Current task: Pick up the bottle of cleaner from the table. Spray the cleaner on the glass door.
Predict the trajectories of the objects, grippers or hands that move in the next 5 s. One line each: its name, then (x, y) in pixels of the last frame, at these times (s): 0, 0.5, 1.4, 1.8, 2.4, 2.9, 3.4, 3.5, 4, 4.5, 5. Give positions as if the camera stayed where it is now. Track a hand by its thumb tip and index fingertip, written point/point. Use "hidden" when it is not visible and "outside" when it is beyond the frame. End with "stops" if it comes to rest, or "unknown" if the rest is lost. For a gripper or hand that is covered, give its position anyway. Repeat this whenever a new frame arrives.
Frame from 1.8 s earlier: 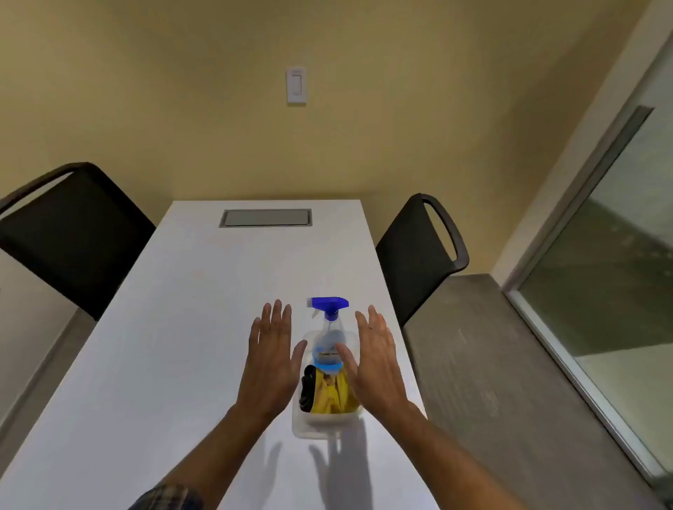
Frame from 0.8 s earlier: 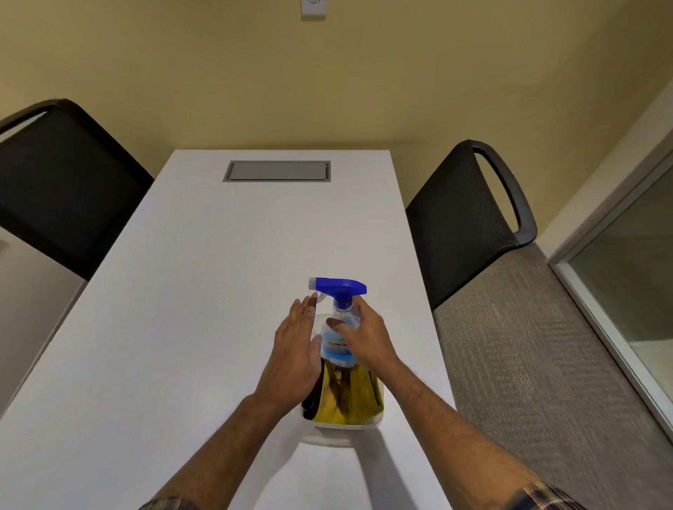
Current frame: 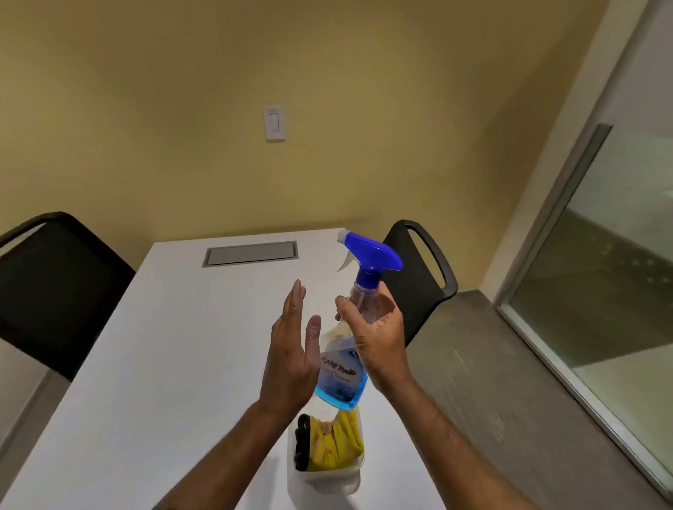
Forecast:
clear spray bottle with blue trigger head: (353, 331) (526, 341) hidden hidden hidden hidden hidden hidden hidden hidden hidden
left hand: (321, 322)/(304, 283) (463, 320)/(464, 298) outside unknown
right hand: (338, 300)/(352, 282) (506, 287)/(518, 265) unknown

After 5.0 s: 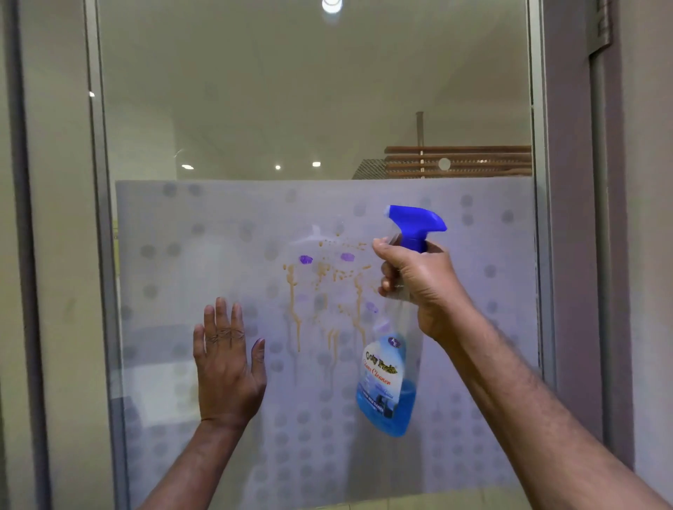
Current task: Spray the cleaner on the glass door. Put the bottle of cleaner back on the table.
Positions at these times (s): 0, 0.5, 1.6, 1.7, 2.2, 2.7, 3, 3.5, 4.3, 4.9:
clear spray bottle with blue trigger head: (397, 326) (358, 397) (430, 410) (430, 421) outside outside hidden hidden hidden hidden
left hand: (254, 337)/(227, 307) (255, 338)/(229, 307) (257, 339)/(230, 306) (256, 342)/(232, 308) outside/(321, 445) outside unknown
right hand: (374, 245)/(380, 246) (318, 318)/(326, 319) (412, 318)/(414, 322) (411, 326)/(411, 329) (361, 408)/(368, 413) outside unknown

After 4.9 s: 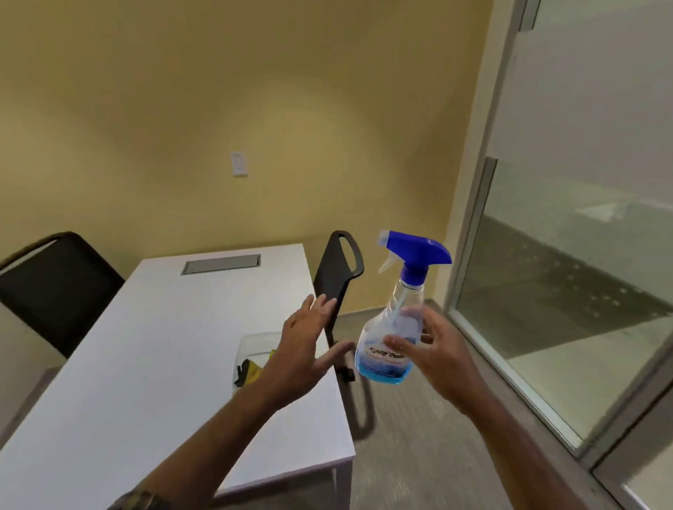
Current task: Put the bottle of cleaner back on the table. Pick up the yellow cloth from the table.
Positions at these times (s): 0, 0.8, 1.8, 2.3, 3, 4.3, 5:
clear spray bottle with blue trigger head: (400, 313) (297, 283) (268, 293) (270, 306) stops
left hand: (353, 341)/(335, 295) (242, 315)/(226, 292) (238, 322)/(228, 309) (239, 327)/(231, 317) (240, 333)/(232, 323) (252, 364)/(244, 364) (249, 364)/(242, 358)
right hand: (389, 337)/(396, 317) (290, 296)/(298, 280) (264, 300)/(269, 291) (267, 312)/(272, 303) (269, 317)/(274, 308) (268, 362)/(266, 347) (256, 379)/(264, 356)

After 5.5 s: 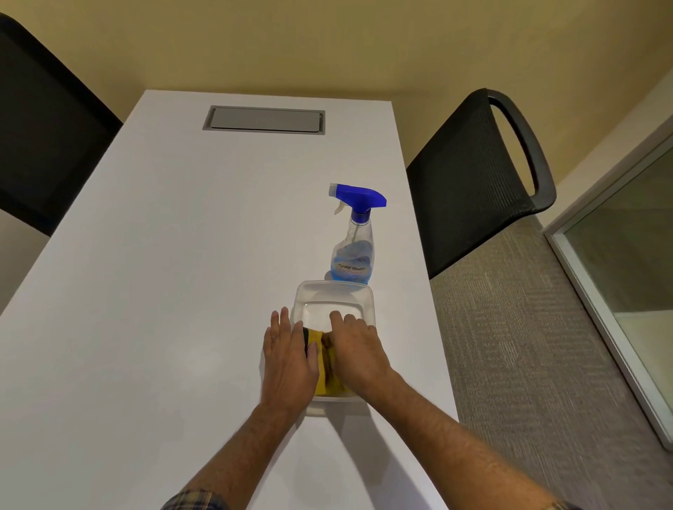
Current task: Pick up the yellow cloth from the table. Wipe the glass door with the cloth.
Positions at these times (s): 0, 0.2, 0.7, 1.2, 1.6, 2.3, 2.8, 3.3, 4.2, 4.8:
yellow cloth with black trim: (326, 363) (327, 360) (350, 343) (481, 388) outside hidden hidden hidden hidden hidden
left hand: (311, 340)/(301, 324) (313, 336)/(299, 319) (325, 322)/(307, 290) (384, 317)/(366, 299) (570, 385)/(536, 309) unknown
right hand: (325, 341)/(332, 319) (334, 340)/(338, 310) (375, 336)/(364, 308) (490, 335)/(490, 316) outside unknown

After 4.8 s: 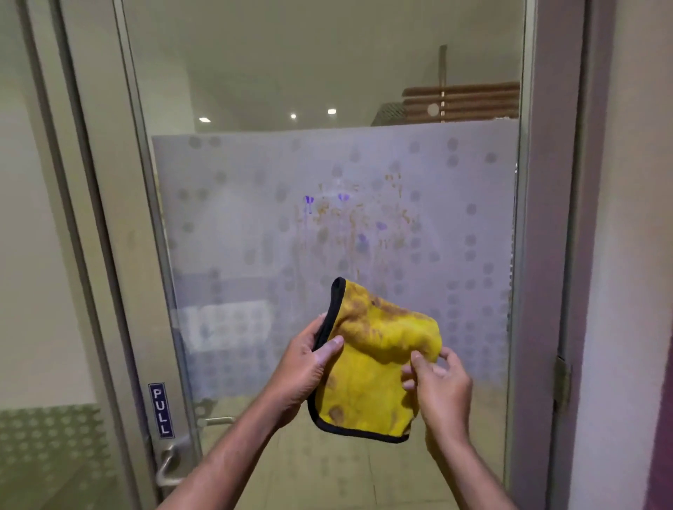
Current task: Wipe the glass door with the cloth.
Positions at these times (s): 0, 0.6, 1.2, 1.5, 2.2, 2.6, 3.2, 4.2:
yellow cloth with black trim: (372, 364) (385, 314) (389, 308) (339, 305) (349, 260) (418, 289) (315, 238) (310, 208)
left hand: (343, 337)/(349, 315) (362, 347)/(381, 307) (259, 269)/(244, 242) (262, 261)/(244, 237) (258, 261)/(243, 237) (258, 261)/(243, 238) (252, 265)/(237, 242) (251, 263)/(235, 241)
right hand: (414, 352)/(427, 347) (335, 298)/(401, 299) (353, 302)/(382, 275) (302, 334)/(310, 279) (306, 278)/(319, 221) (375, 287)/(396, 262) (279, 267)/(273, 219) (274, 236)/(267, 187)

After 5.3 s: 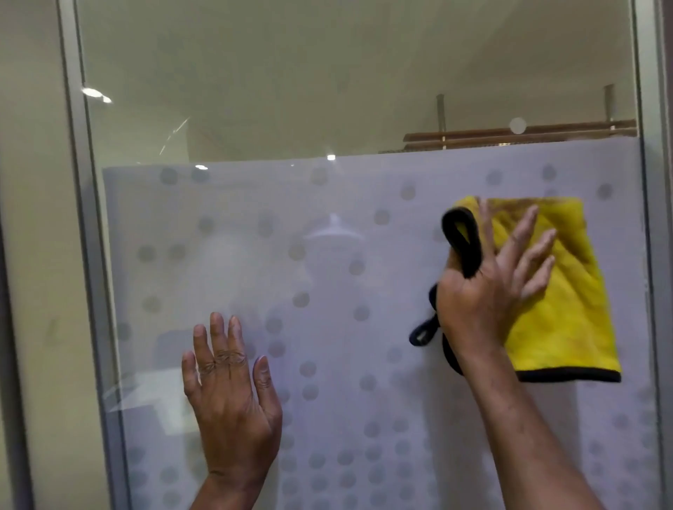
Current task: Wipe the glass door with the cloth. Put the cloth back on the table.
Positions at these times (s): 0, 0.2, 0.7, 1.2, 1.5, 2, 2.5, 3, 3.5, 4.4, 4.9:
yellow cloth with black trim: (531, 289) (466, 235) (320, 341) (446, 489) (562, 398) (505, 309) outside hidden hidden hidden hidden
left hand: (256, 358)/(226, 322) (257, 358)/(227, 323) (261, 364)/(235, 324) (240, 362)/(219, 329) (242, 361)/(224, 326) (287, 363)/(282, 332) (518, 471)/(477, 413) outside unknown
right hand: (458, 248)/(484, 204) (386, 222)/(402, 157) (266, 385)/(258, 308) (391, 504)/(399, 440) (486, 369)/(509, 329) (442, 298)/(462, 224) (405, 463)/(439, 347) outside unknown

